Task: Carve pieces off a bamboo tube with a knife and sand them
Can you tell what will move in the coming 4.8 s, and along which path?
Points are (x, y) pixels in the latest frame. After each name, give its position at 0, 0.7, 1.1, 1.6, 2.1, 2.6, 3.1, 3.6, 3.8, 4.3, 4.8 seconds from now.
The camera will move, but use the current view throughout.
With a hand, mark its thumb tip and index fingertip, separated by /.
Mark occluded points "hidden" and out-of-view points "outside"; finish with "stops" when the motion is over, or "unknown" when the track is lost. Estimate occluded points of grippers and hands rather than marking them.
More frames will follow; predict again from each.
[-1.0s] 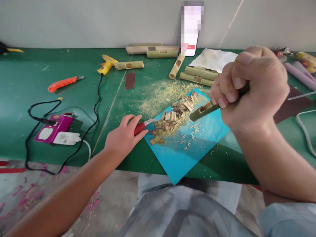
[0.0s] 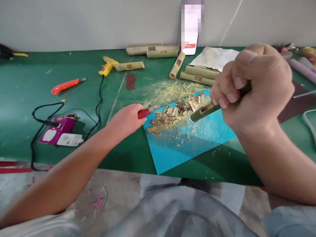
red-handled carving knife: (144, 113) (150, 87) (153, 83) (171, 132) (181, 131) (180, 129) (182, 131) (180, 125) (178, 129) (179, 134) (182, 132)
green bamboo tube with rectangular notch: (218, 104) (208, 111) (212, 105) (211, 104) (210, 109) stops
blue sheet with bamboo shavings: (187, 130) (174, 121) (173, 116) stops
left hand: (144, 118)/(141, 117) (149, 93)/(150, 90) (155, 88)/(154, 77) (168, 136)/(181, 129) (184, 132)/(196, 127) (184, 132)/(194, 125) (185, 132)/(198, 126) (185, 131)/(193, 125) (181, 132)/(191, 125) (180, 135)/(193, 127) (184, 134)/(196, 125)
right hand: (232, 55)/(252, 86) (213, 78)/(234, 102) (214, 82)/(220, 98) (214, 74)/(219, 101) (201, 87)/(216, 108) (202, 92)/(219, 107) (198, 88)/(219, 105) (198, 85)/(218, 104) (197, 85)/(218, 104) (198, 82)/(222, 101) (200, 80)/(217, 102)

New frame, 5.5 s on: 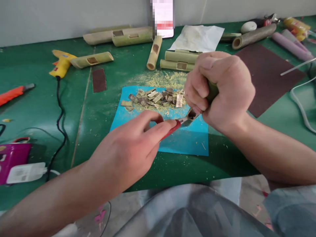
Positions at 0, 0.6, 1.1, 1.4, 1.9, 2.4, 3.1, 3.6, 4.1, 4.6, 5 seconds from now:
red-handled carving knife: (167, 131) (165, 131) (165, 129) (166, 127) (166, 125) (163, 116) (163, 118) (160, 116) (163, 124) (166, 135) (168, 135)
green bamboo tube with rectangular notch: (203, 102) (202, 101) (200, 100) (203, 94) (207, 91) (209, 88) (202, 108) (198, 112) (195, 104) (198, 103) (203, 97)
left hand: (163, 135)/(177, 123) (162, 135)/(177, 122) (166, 134)/(177, 120) (165, 130)/(176, 115) (166, 129)/(176, 113) (157, 115)/(171, 105) (155, 109)/(169, 111) (157, 111)/(164, 109) (166, 131)/(175, 115) (169, 140)/(185, 124) (171, 137)/(185, 121)
right hand: (187, 58)/(210, 94) (190, 54)/(214, 90) (195, 55)/(215, 88) (199, 45)/(216, 78) (207, 41)/(221, 72) (234, 23)/(243, 56) (194, 46)/(197, 69) (188, 74)/(190, 73) (196, 65)/(200, 60) (198, 68)/(202, 64) (210, 61)/(218, 54)

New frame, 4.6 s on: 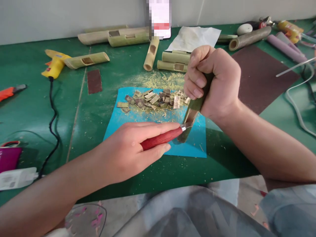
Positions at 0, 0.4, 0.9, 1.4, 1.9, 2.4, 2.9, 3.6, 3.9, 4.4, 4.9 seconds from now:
red-handled carving knife: (163, 138) (165, 137) (166, 138) (166, 135) (167, 131) (167, 129) (168, 128) (166, 124) (164, 121) (160, 125) (160, 118)
green bamboo tube with rectangular notch: (196, 105) (200, 99) (199, 102) (200, 99) (201, 98) (200, 96) (200, 96) (202, 87) (203, 87) (200, 87) (198, 88)
left hand: (166, 143)/(182, 126) (168, 140)/(183, 123) (171, 142)/(184, 121) (172, 138)/(182, 119) (172, 135)/(179, 117) (170, 132)/(178, 115) (170, 132)/(178, 114) (165, 127)/(174, 111) (164, 124)/(170, 109) (162, 127)/(169, 112) (163, 122)/(166, 108)
right hand: (195, 70)/(199, 65) (207, 63)/(215, 55) (210, 61)/(217, 58) (211, 62)/(218, 60) (214, 63)/(221, 61) (219, 61)/(224, 60) (218, 63)/(222, 61) (222, 50)/(221, 43) (218, 53)/(217, 48) (213, 55)/(213, 45) (209, 56)/(205, 28)

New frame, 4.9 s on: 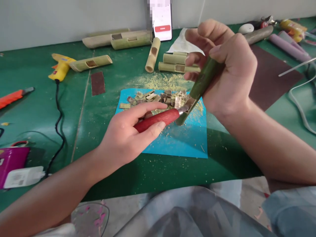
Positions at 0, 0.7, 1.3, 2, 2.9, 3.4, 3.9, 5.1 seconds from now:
red-handled carving knife: (161, 119) (155, 121) (154, 120) (145, 117) (134, 91) (123, 84) (99, 68) (168, 129)
green bamboo tube with rectangular notch: (198, 89) (195, 93) (193, 91) (191, 92) (179, 92) (166, 121) (192, 83) (203, 93)
left hand: (164, 123)/(167, 109) (156, 117)/(161, 109) (168, 124)/(168, 111) (141, 116)/(167, 105) (151, 110)/(146, 84) (141, 116)/(132, 71) (113, 90)/(91, 41) (166, 135)/(176, 121)
right hand: (208, 58)/(204, 31) (197, 64)/(188, 58) (190, 56)/(187, 66) (189, 50)/(182, 62) (207, 60)/(206, 60) (158, 132)/(147, 117) (185, 80)/(187, 68) (186, 55)/(210, 89)

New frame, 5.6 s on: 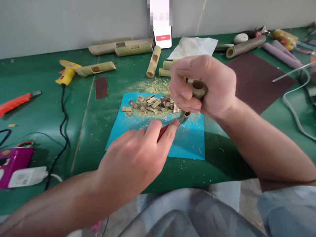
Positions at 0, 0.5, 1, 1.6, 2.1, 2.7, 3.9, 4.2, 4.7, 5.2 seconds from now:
red-handled carving knife: (164, 130) (170, 131) (171, 129) (169, 125) (165, 130) (171, 128) (170, 127) (168, 129) stops
left hand: (165, 138)/(175, 125) (169, 138)/(175, 121) (174, 133)/(180, 120) (179, 127)/(184, 118) (169, 132)/(180, 121) (177, 133)/(185, 120) (176, 132)/(181, 121) (170, 135)/(180, 121) (167, 135)/(180, 120) (169, 134)/(181, 120)
right hand: (171, 59)/(192, 96) (171, 46)/(192, 93) (177, 30)/(198, 92) outside/(195, 87) (178, 34)/(195, 90) outside/(196, 89) (183, 36)/(197, 82) (183, 49)/(198, 82) (186, 79)/(164, 64) (176, 69)/(187, 89)

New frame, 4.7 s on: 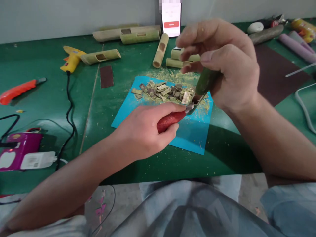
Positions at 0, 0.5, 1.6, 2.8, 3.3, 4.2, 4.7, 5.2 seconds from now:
left hand: (175, 125)/(189, 111) (177, 125)/(189, 111) (180, 125)/(190, 111) (178, 123)/(188, 111) (172, 121)/(183, 105) (171, 126)/(185, 106) (176, 126)/(184, 107) (174, 119)/(181, 101)
right hand: (203, 63)/(184, 43) (194, 51)/(206, 73) (200, 45)/(208, 71) (195, 56)/(204, 73) (199, 54)/(205, 69) (205, 54)/(204, 66) (198, 52)/(205, 68) (195, 52)/(208, 70)

